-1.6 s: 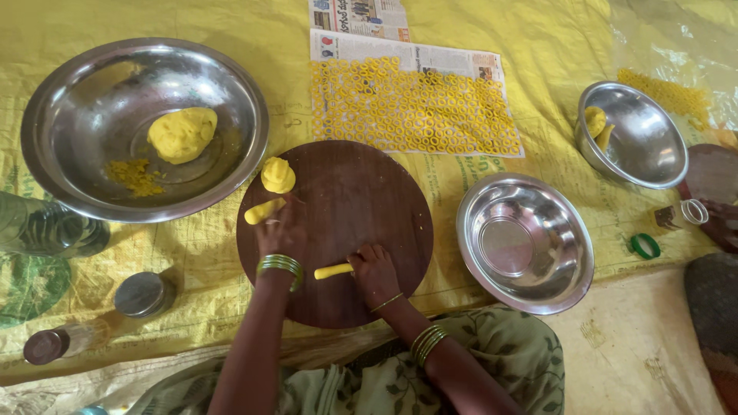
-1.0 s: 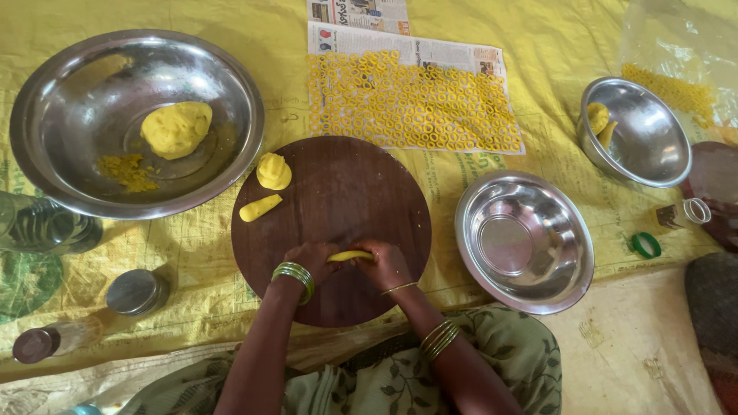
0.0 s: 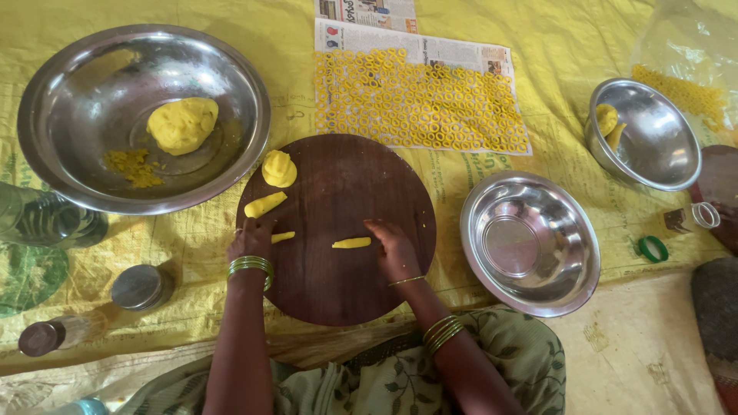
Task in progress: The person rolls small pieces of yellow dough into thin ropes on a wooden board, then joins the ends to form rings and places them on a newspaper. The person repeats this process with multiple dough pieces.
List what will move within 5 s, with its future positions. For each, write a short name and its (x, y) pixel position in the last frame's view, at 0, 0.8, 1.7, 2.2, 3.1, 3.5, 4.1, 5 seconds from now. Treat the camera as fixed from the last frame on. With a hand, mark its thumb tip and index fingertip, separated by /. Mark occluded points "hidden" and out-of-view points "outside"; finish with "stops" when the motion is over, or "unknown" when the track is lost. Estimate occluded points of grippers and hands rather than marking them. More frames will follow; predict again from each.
yellow dough rope: (352, 243) (361, 246) (357, 251) (357, 262) (348, 259) stops
left hand: (272, 234)/(271, 227) (306, 319)/(288, 292) (317, 291)/(301, 271) (321, 291)/(302, 270) (315, 294)/(307, 286) (314, 297)/(306, 295) (312, 293)/(308, 292) (313, 289)/(305, 282)
right hand: (385, 246)/(365, 222) (361, 250)/(356, 234) (362, 253)/(359, 240) (371, 260)/(367, 235) (297, 220)/(309, 178) (356, 238)/(361, 210) (439, 244)/(434, 213) (420, 262)/(401, 231)

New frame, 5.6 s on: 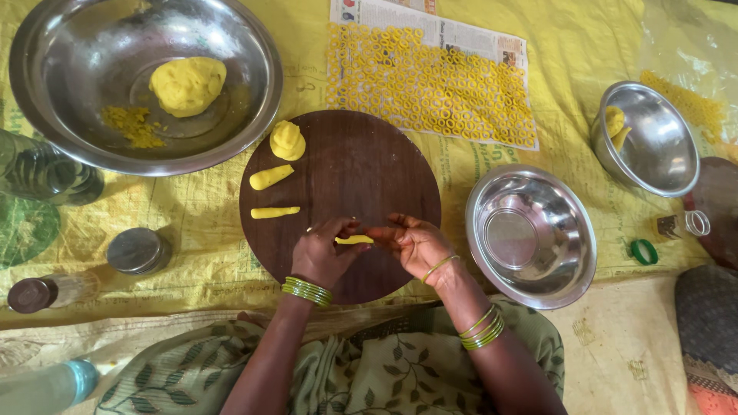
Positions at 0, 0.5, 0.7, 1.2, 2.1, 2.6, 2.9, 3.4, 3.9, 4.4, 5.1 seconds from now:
left hand: (364, 244)/(353, 220) (338, 232)/(335, 224) (337, 232)/(335, 223) (338, 243)/(328, 242) (345, 244)/(340, 231) (357, 243)/(347, 229) (349, 235)/(345, 230) (327, 220)/(326, 212) (332, 224)/(327, 219) (261, 208)/(263, 223) (289, 227)/(272, 229)
right hand: (405, 239)/(393, 219) (394, 243)/(384, 227) (397, 252)/(387, 235) (392, 227)/(392, 217) (391, 210)/(383, 208) (405, 212)/(378, 216) (404, 210)/(375, 216) (404, 205)/(364, 202) (392, 219)/(364, 201) (372, 234)/(400, 193) (391, 254)/(414, 217)

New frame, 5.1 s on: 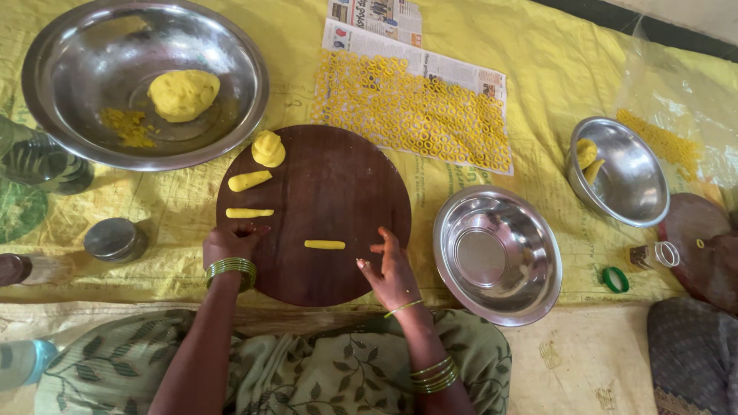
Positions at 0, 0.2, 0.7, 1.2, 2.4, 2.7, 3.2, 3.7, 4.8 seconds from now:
yellow dough rope: (325, 244) (325, 244) (325, 244) (325, 244) (315, 209) (313, 202) (320, 239) (324, 266) (317, 208)
left hand: (267, 231)/(251, 231) (253, 236)/(230, 229) (239, 252)/(222, 242) (236, 246)/(220, 231) (256, 204)/(243, 175) (259, 194)/(247, 169) (256, 215)/(252, 198) (241, 208)/(237, 202) (237, 213)/(214, 188)
right hand: (358, 262)/(383, 228) (355, 261)/(380, 226) (355, 266)/(377, 232) (356, 270)/(377, 234) (300, 208)/(327, 177) (292, 158)/(320, 131) (282, 241)/(300, 201) (334, 258)/(350, 231) (285, 172)/(309, 141)

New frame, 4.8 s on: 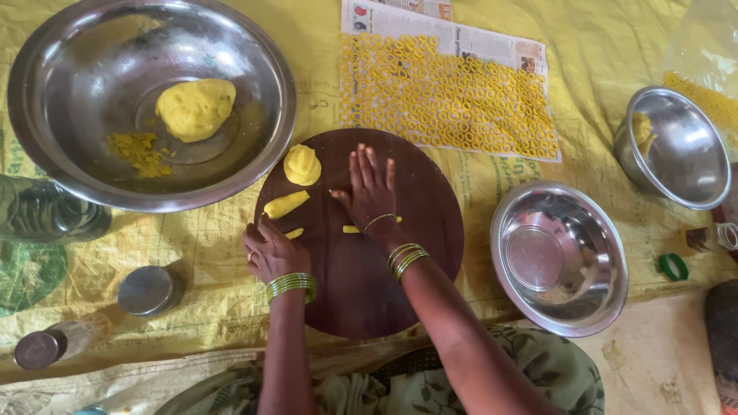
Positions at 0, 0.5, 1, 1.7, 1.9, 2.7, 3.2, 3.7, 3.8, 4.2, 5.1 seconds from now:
yellow dough rope: (371, 225) (393, 275) (394, 252) (373, 249) (373, 249) (373, 249) (376, 237) (370, 221) (375, 246) (376, 219) (379, 236)
short tapered yellow dough piece: (289, 235) (289, 235) (289, 235) (289, 235) (289, 235) (279, 261) stops
left hand: (288, 243)/(260, 219) (290, 256)/(247, 220) (308, 266)/(269, 240) (296, 269)/(263, 234) (294, 269)/(262, 231) (332, 285)/(322, 252) (338, 254)/(337, 232) (342, 258)/(339, 233) (343, 256)/(338, 232) (346, 252)/(338, 231) (340, 251)/(335, 227)
right hand: (333, 191)/(355, 152) (359, 335)/(350, 283) (342, 256)/(354, 209) (402, 246)/(424, 213) (399, 250)/(420, 219) (394, 254)/(415, 222) (355, 271)/(379, 228) (357, 240)/(382, 200) (360, 292)/(380, 246) (368, 239)/(390, 198) (381, 247)/(391, 202)

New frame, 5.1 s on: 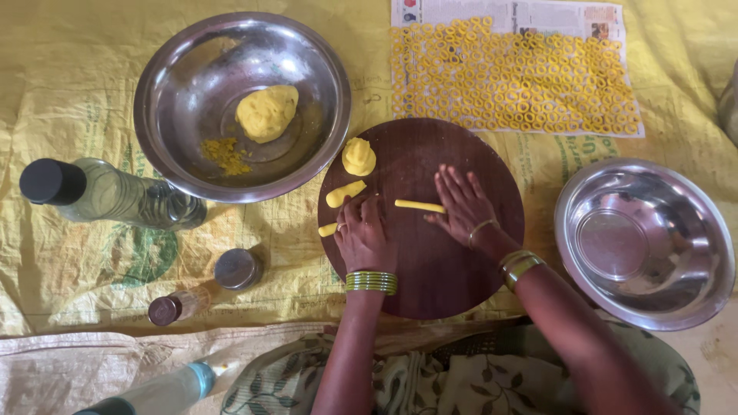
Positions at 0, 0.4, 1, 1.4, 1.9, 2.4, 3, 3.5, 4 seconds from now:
yellow dough rope: (427, 206) (419, 241) (415, 241) (421, 241) (420, 241) (422, 243) (437, 237) (431, 212) (425, 223)
left hand: (378, 217)/(374, 195) (379, 219)/(375, 198) (396, 233)/(385, 210) (391, 232)/(382, 208) (387, 231)/(378, 209) (385, 230)/(374, 210) (385, 229)/(374, 206) (387, 233)/(374, 208) (391, 232)/(375, 206)
right hand: (427, 217)/(438, 173) (428, 292)/(426, 245) (440, 245)/(433, 244) (485, 212)/(482, 205) (435, 239)/(439, 235) (441, 252)/(442, 240) (441, 288)/(458, 243) (425, 237)/(440, 190) (421, 250)/(431, 201)

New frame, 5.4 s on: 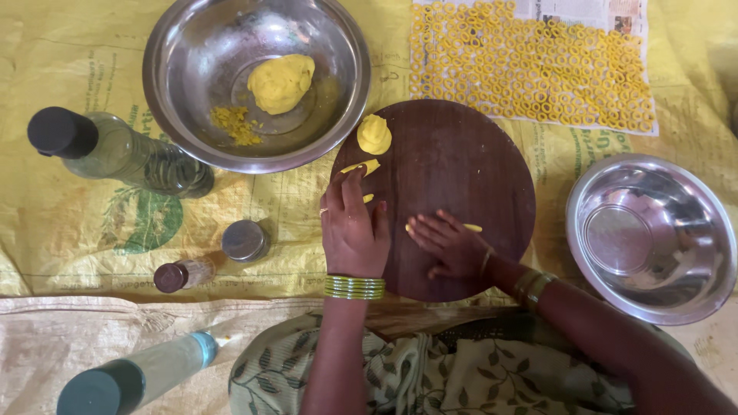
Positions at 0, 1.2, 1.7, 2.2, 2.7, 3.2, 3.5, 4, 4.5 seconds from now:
yellow dough rope: (444, 228) (439, 220) (424, 214) (438, 241) (424, 217) (423, 215) (422, 215) (425, 232) (428, 251)
left hand: (380, 204)/(360, 166) (374, 205)/(355, 169) (376, 208)/(357, 173) (378, 206)/(358, 170) (378, 208)/(360, 173) (379, 206)/(362, 172) (379, 206)/(361, 169) (380, 206)/(361, 169) (363, 195)/(335, 163)
right hand: (427, 276)/(412, 230) (408, 266)/(396, 218) (408, 227)/(404, 182) (418, 296)/(399, 249) (414, 235)/(410, 189) (416, 234)/(407, 190) (417, 247)/(404, 196) (408, 257)/(392, 212) (410, 305)/(390, 258)

